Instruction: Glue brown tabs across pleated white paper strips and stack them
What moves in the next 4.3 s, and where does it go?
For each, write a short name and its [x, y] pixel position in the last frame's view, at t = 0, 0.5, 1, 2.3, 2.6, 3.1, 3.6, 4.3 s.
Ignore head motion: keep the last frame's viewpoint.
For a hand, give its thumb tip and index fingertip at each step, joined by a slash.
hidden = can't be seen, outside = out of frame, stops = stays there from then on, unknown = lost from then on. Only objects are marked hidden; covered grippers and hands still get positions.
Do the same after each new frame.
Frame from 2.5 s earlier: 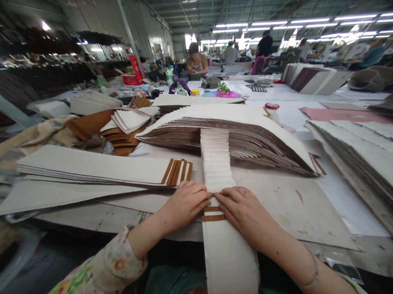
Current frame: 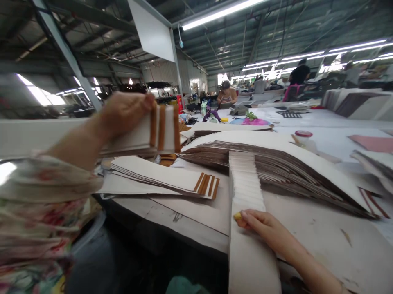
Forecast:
bunch of white strips with brown ends: [80, 137] [149, 164] [165, 168] stops
bunch of white strips with brown ends: [253, 261] [253, 261] [253, 261] [257, 261] [261, 264] [265, 267] [269, 266] [268, 263]
left hand: [145, 109]/[150, 120] [202, 172]/[205, 170] [247, 225]/[248, 227] [244, 230]/[241, 221] [253, 233]/[251, 224] [259, 232]/[268, 226] [260, 231]/[270, 232] [260, 235]/[271, 234]
right hand: [242, 212]/[240, 228] [241, 223]/[241, 237] [256, 248]/[247, 249] [268, 239]/[265, 238] [268, 239]/[267, 243] [272, 247]/[265, 240] [272, 246]/[265, 239] [272, 241]/[273, 218]

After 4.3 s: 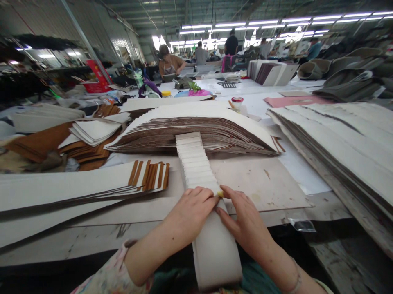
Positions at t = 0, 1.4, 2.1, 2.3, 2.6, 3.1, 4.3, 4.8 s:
bunch of white strips with brown ends: [216, 247] [201, 255] [197, 252] [196, 255] [201, 255] [205, 252] [206, 258] [210, 252]
left hand: [212, 209]/[221, 203] [197, 215]/[194, 202] [187, 221]/[191, 205] [187, 211]/[192, 206] [205, 206]/[203, 185] [204, 207]/[199, 181] [203, 199]/[205, 193] [208, 195]/[215, 194]
right hand: [223, 209]/[221, 188] [207, 210]/[197, 203] [208, 215]/[199, 205] [208, 214]/[202, 206] [219, 205]/[211, 201] [219, 200]/[216, 189] [213, 211]/[208, 208] [213, 211]/[209, 210]

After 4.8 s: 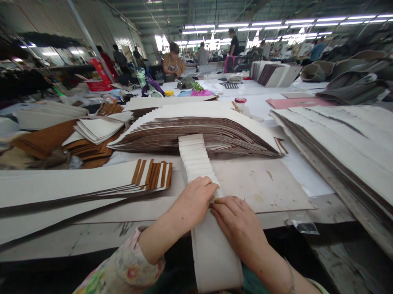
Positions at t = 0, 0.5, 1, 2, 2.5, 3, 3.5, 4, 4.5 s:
left hand: [211, 195]/[218, 195] [212, 199]/[218, 199] [205, 200]/[208, 195] [192, 205]/[194, 197] [192, 205]/[193, 202] [177, 212]/[191, 201] [204, 212]/[203, 186] [206, 209]/[203, 180] [206, 213]/[201, 190]
right hand: [216, 211]/[212, 210] [216, 210]/[212, 208] [213, 205]/[217, 211] [205, 205]/[204, 197] [205, 203]/[194, 199] [198, 208]/[195, 203] [209, 202]/[202, 195] [219, 195]/[217, 182] [213, 201]/[211, 201]

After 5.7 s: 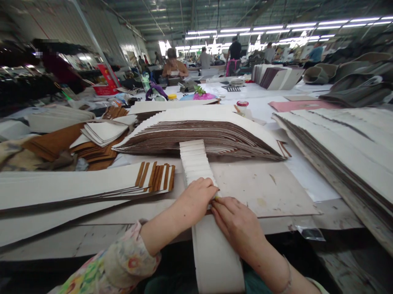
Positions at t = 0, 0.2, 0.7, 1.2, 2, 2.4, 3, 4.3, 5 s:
bunch of white strips with brown ends: [216, 253] [216, 253] [214, 254] [210, 253] [205, 252] [205, 252] [205, 261] outside hidden
left hand: [211, 201]/[218, 196] [211, 199]/[218, 198] [203, 199]/[206, 195] [201, 200]/[201, 200] [190, 205]/[193, 201] [180, 210]/[193, 200] [196, 231]/[186, 199] [49, 272]/[70, 247] unknown
right hand: [216, 210]/[211, 208] [216, 209]/[211, 208] [212, 202]/[216, 208] [206, 200]/[203, 198] [202, 201]/[193, 201] [206, 203]/[197, 203] [211, 179]/[211, 194] [214, 199]/[207, 210] [207, 204]/[208, 213]

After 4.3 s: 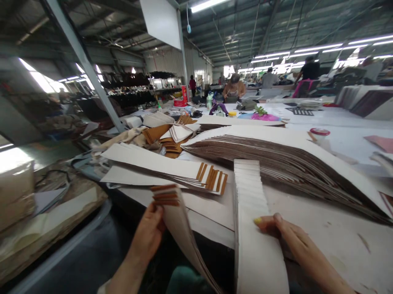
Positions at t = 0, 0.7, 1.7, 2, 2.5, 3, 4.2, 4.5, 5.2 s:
bunch of white strips with brown ends: [192, 253] hidden [164, 159] stops
white strip with brown end: [261, 261] [261, 261] [261, 261] [273, 272] [272, 271] [274, 269] [278, 279] [277, 278] [276, 274]
right hand: [275, 219]/[259, 227] [263, 220]/[260, 230] [275, 244]/[276, 232] [285, 248]/[289, 232] [285, 238]/[283, 229] [280, 242]/[275, 234] [286, 253]/[280, 246] [287, 252]/[279, 246] [286, 243]/[280, 219]

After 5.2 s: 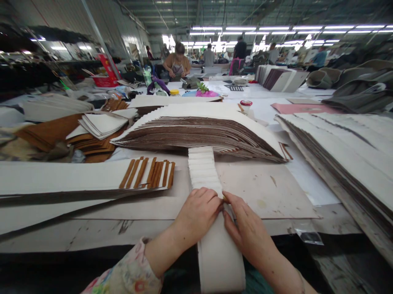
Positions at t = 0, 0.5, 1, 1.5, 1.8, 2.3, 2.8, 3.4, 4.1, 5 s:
left hand: [220, 208]/[219, 208] [208, 212]/[207, 203] [206, 214]/[202, 205] [200, 214]/[197, 207] [195, 220]/[197, 205] [204, 213]/[201, 187] [205, 213]/[201, 189] [204, 217]/[199, 200] [213, 202]/[218, 198] [215, 207]/[220, 205]
right hand: [229, 214]/[222, 195] [219, 210]/[214, 198] [212, 212]/[210, 209] [207, 211]/[199, 209] [212, 214]/[205, 207] [220, 211]/[224, 193] [224, 207]/[224, 191] [221, 213]/[220, 208] [222, 220]/[216, 215] [220, 211]/[220, 205]

